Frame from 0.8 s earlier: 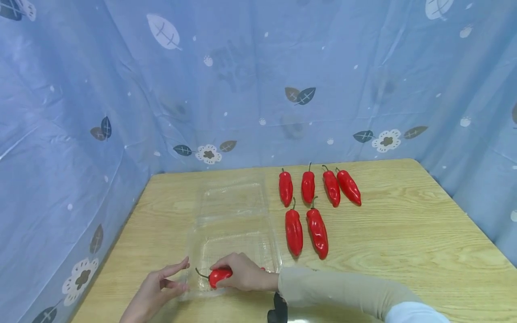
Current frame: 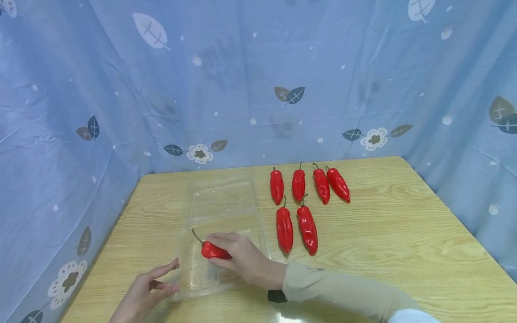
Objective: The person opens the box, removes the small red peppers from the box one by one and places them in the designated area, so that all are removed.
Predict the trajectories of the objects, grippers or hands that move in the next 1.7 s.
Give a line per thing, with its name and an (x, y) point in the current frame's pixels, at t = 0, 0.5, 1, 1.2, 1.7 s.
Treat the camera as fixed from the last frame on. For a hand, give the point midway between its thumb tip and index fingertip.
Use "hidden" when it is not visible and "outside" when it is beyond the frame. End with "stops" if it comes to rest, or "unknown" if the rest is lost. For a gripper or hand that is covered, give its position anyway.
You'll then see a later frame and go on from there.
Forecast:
red pepper: (222, 254) (260, 240) (326, 239) (336, 236) hidden
right hand: (206, 253) (244, 227) (317, 219) (331, 216) unknown

